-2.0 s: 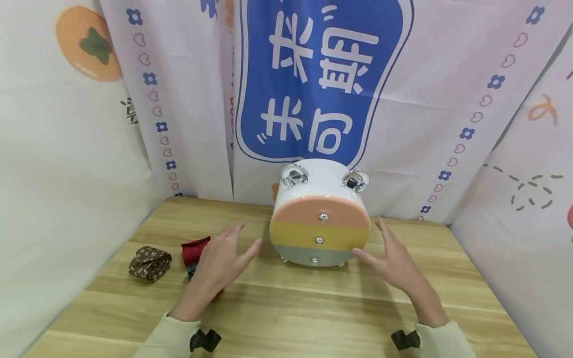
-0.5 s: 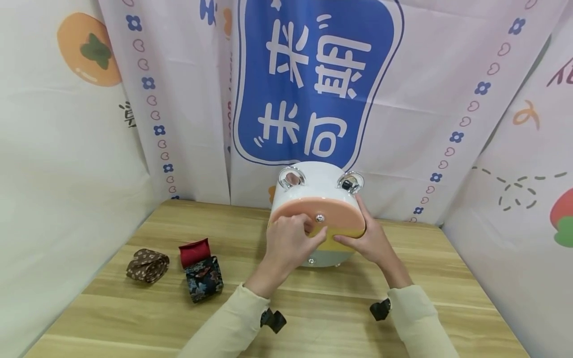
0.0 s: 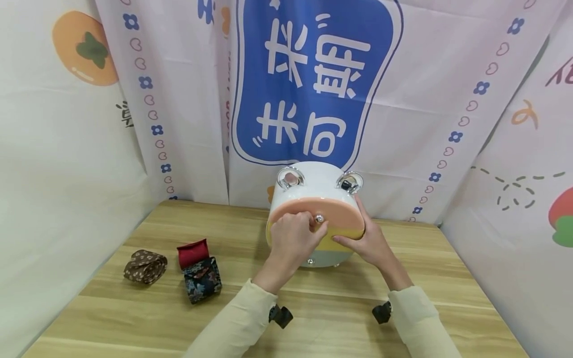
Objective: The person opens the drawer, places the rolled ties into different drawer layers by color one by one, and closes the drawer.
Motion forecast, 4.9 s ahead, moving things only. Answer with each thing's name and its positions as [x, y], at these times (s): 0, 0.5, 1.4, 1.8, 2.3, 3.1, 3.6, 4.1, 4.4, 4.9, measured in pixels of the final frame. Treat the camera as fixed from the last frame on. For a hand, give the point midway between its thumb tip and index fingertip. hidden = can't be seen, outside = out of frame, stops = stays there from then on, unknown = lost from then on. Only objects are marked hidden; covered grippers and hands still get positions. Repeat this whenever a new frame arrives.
peach drawer with silver knob: [319, 213] [318, 214] [319, 217] [320, 221] [321, 226] [321, 231] [321, 233] stops
left hand: [311, 230] [309, 228] [310, 234] [310, 239] [311, 246] [312, 253] [312, 257] [313, 260] [313, 262] [313, 266]

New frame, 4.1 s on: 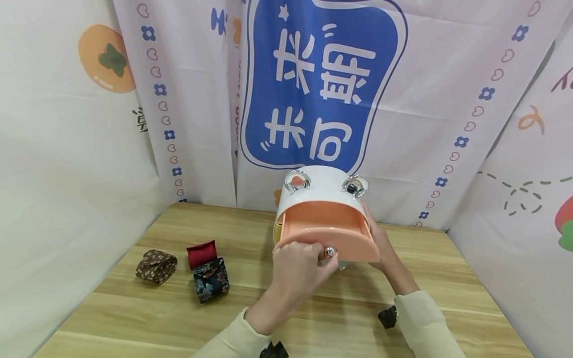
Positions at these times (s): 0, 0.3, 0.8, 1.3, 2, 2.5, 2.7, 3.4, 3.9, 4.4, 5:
rolled red tie: [202, 255] [202, 255] [202, 255] [202, 255] [202, 255] [202, 255] [202, 255] [207, 251] [207, 250] [207, 249] [210, 243]
left hand: [319, 260] [319, 262] [319, 266] [292, 279] [223, 240] [203, 236] [199, 240] [197, 251] [195, 256] [196, 256] [198, 250]

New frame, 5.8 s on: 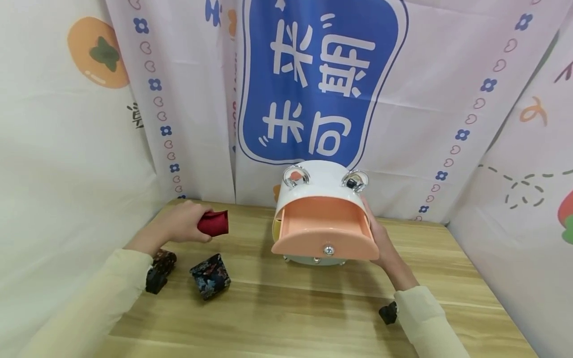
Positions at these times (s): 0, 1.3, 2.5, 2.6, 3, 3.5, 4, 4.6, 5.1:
rolled red tie: [213, 223] [278, 205] [310, 207] [312, 207] [315, 210] [317, 211] [319, 212] [322, 216] [323, 219]
left hand: [206, 229] [264, 211] [298, 213] [300, 213] [303, 215] [304, 218] [306, 219] [308, 224] [307, 224]

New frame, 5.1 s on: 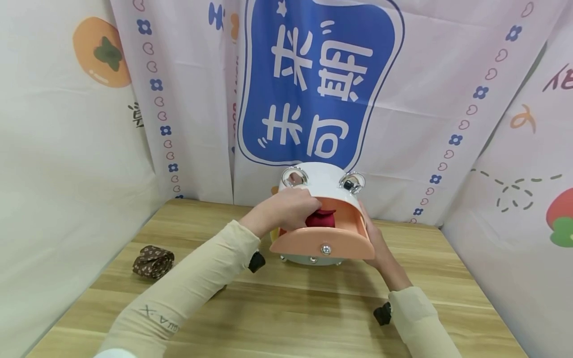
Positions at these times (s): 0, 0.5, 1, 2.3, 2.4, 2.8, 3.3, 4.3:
left hand: [305, 224] [308, 223] [296, 212] [297, 247] [300, 251] [309, 260] [318, 258] [317, 246]

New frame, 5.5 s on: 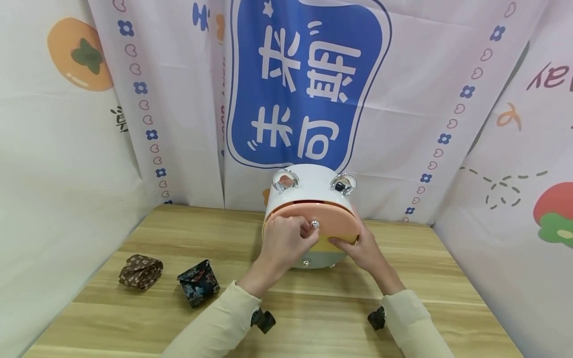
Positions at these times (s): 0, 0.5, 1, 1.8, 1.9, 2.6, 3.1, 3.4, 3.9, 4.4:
yellow drawer with silver knob: [324, 244] [324, 244] [324, 244] [324, 244] [324, 244] [324, 244] [310, 243] stops
left hand: [303, 233] [303, 231] [303, 229] [295, 245] [294, 248] [296, 258] [298, 256] [299, 255] stops
right hand: [331, 220] [331, 221] [332, 221] [340, 213] [344, 203] [327, 187] stops

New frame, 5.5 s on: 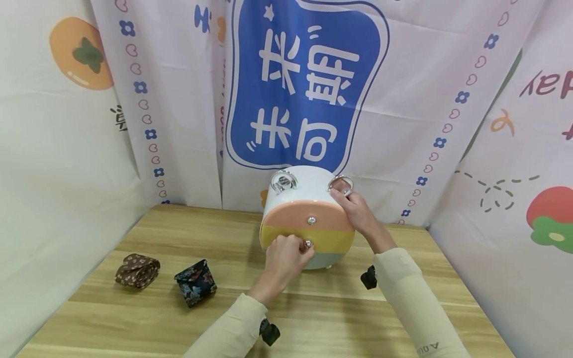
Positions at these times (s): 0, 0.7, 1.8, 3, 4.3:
yellow drawer with silver knob: [310, 239] [310, 239] [310, 239] [311, 243] [312, 252]
left hand: [297, 252] [299, 251] [299, 250] [299, 257] [300, 268]

